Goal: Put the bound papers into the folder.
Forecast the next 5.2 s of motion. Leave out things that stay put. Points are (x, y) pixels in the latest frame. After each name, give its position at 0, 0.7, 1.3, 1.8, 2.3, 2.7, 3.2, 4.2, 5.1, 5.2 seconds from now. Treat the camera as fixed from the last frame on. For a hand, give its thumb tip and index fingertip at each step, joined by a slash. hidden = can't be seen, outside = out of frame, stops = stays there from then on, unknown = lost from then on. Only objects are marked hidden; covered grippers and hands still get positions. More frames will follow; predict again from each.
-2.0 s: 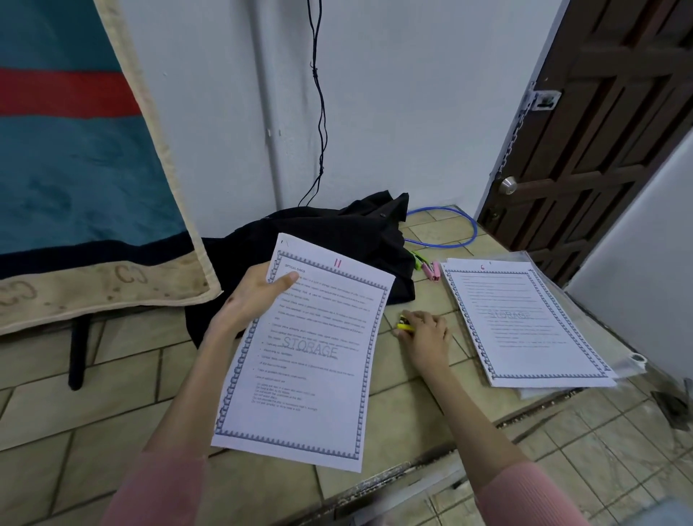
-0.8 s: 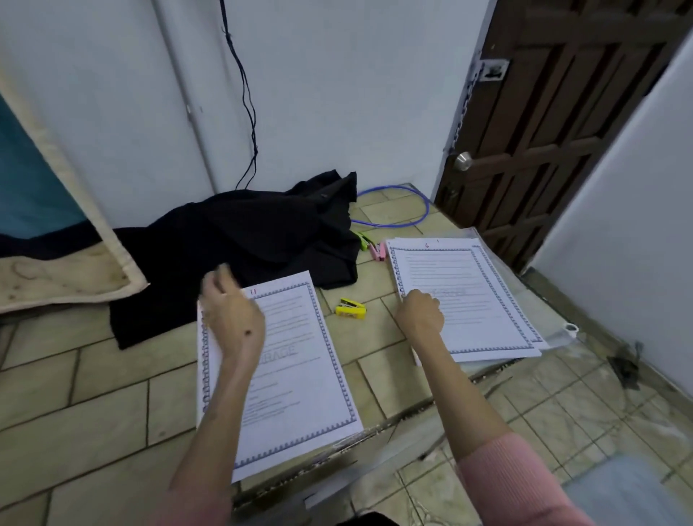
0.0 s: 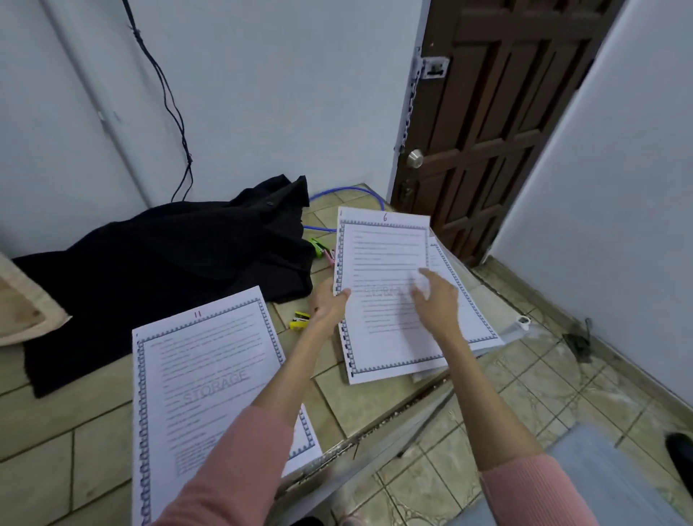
stapled papers numbered 6: (388, 293) (208, 404) (212, 401) (212, 401) (212, 401) (212, 401) hidden hidden hidden hidden
stapled papers numbered 1: (463, 304) (463, 304) (463, 304) (404, 296) (324, 298) (214, 391) (210, 401) (212, 394) stops
clear giraffe zip folder: (487, 309) (487, 309) (487, 309) (487, 309) (487, 309) (487, 309) (487, 309) (395, 312) (386, 305) (369, 300)
left hand: (344, 289)/(345, 281) (143, 410)/(131, 404) (344, 315)/(337, 302) (370, 309)/(355, 299) (282, 303)/(280, 292) (144, 379)/(145, 369) (133, 407)/(144, 407) (341, 330)/(350, 315) (327, 306)/(320, 294) (307, 307)/(302, 294)
right hand: (410, 287)/(418, 272) (270, 355)/(263, 326) (428, 295)/(436, 283) (427, 309)/(453, 309) (375, 293)/(371, 294) (275, 359)/(275, 350) (283, 356)/(276, 343) (394, 312)/(388, 309) (448, 311)/(452, 320) (431, 306)/(430, 317)

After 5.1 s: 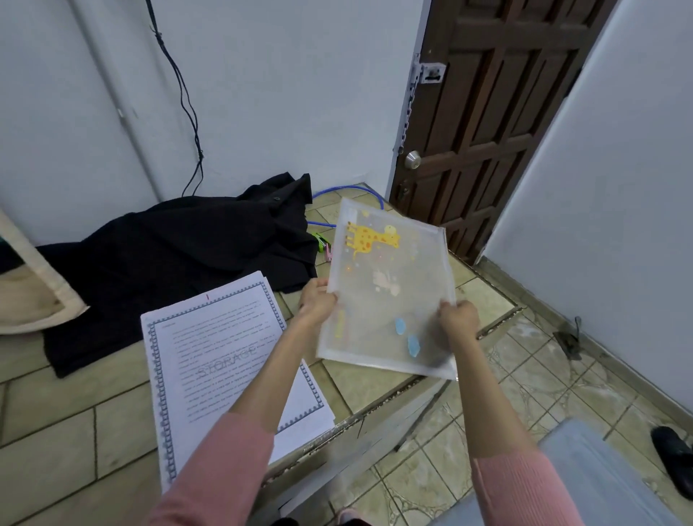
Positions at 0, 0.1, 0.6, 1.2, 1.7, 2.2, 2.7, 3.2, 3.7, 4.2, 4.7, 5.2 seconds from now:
stapled papers numbered 1: (225, 374) (225, 374) (225, 374) (225, 374) (225, 374) (225, 374) (225, 374) (222, 373) (213, 375) (230, 423) (182, 380) (180, 383)
clear giraffe zip folder: (390, 291) (373, 286) outside outside outside outside outside outside outside outside outside outside
left hand: (333, 293)/(326, 283) (315, 294)/(310, 282) (21, 509)/(13, 521) (13, 444)/(14, 435) (127, 399)/(111, 416) (64, 401)/(94, 383) (90, 406)/(116, 383) (95, 413)/(142, 378) (93, 407)/(124, 377) (82, 406)/(99, 379) (98, 435)/(85, 400) (63, 442)/(70, 408)
right hand: (446, 300)/(449, 309) (430, 294)/(429, 305) (211, 401)/(212, 390) (153, 422)/(137, 425) (141, 419)/(131, 421) (148, 416)/(135, 399) (257, 355)/(303, 332) (249, 343)/(276, 339) (248, 361)/(252, 351) (262, 380)/(252, 372) (222, 363)/(215, 364) (221, 366)/(222, 363)

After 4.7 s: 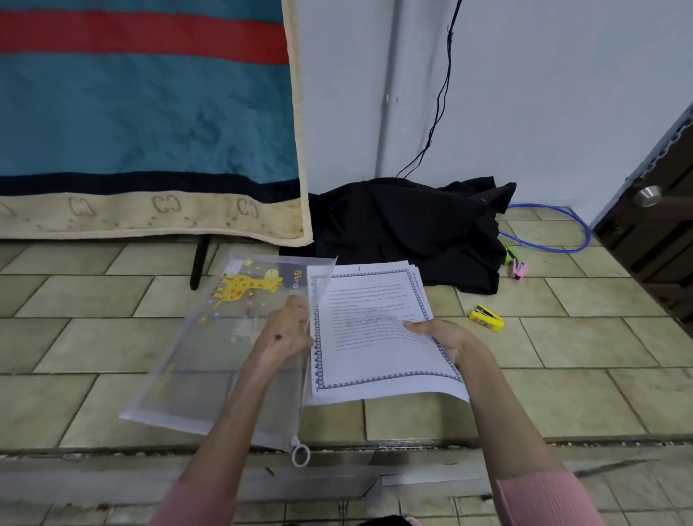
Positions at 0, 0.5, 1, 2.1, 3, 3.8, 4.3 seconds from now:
stapled papers numbered 1: (376, 328) (371, 329) (373, 337) (375, 335) (369, 334) (360, 332) (357, 334)
left hand: (310, 339)/(308, 310) (294, 332)/(302, 311) (308, 358)/(311, 319) (311, 350)/(323, 335) (313, 393)/(314, 332) (299, 372)/(309, 324) (287, 371)/(317, 326)
right hand: (401, 328)/(393, 327) (398, 331)/(395, 329) (401, 331)/(401, 325) (403, 329)/(403, 316) (405, 346)/(400, 329) (332, 393)/(307, 391) (320, 444)/(293, 397)

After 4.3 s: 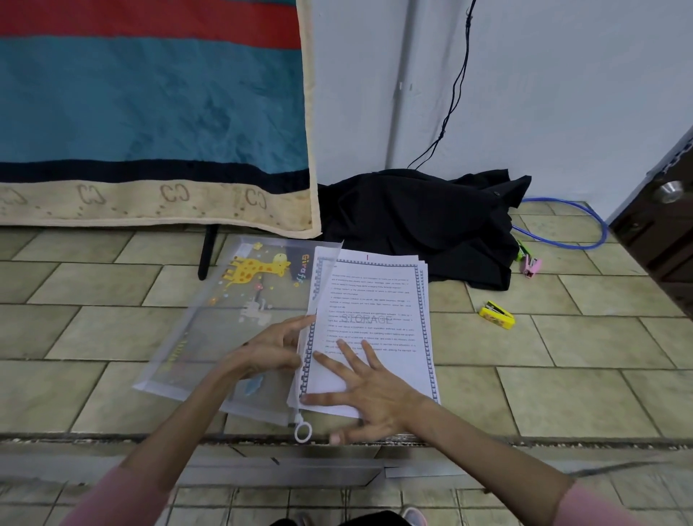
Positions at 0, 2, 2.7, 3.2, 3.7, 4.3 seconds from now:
stapled papers numbered 1: (366, 329) (346, 336) (332, 309) (354, 265) (350, 264) (356, 261)
clear giraffe zip folder: (247, 328) (326, 342) (332, 311) (358, 262) (350, 259) (352, 256)
left hand: (295, 363)/(325, 319) (268, 298)/(259, 319) (289, 316)/(294, 300) (255, 191)/(243, 173) (242, 187)/(240, 192) (397, 152)/(388, 126)
right hand: (327, 437)/(300, 390) (406, 324)/(396, 329) (393, 287)/(388, 283) (372, 215)/(362, 202) (498, 201)/(497, 194) (485, 205)/(482, 201)

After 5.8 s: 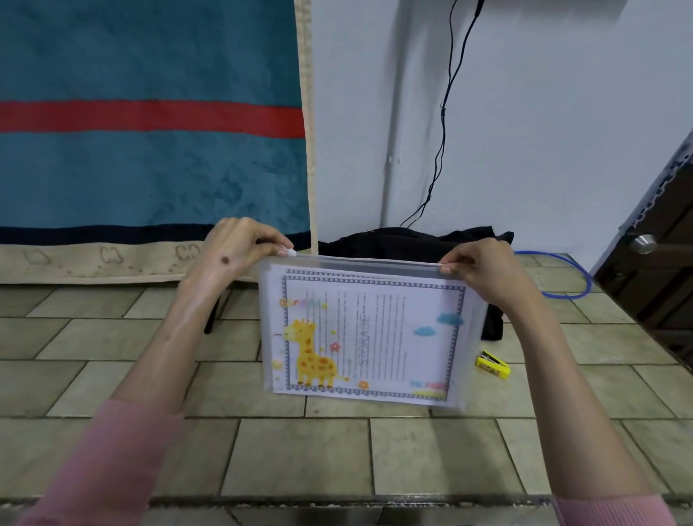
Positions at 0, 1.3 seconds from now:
stapled papers numbered 1: (365, 335) (379, 307)
clear giraffe zip folder: (366, 331) (379, 307)
left hand: (287, 248)/(291, 245) (307, 306)/(298, 311)
right hand: (443, 268)/(439, 269) (453, 287)/(449, 296)

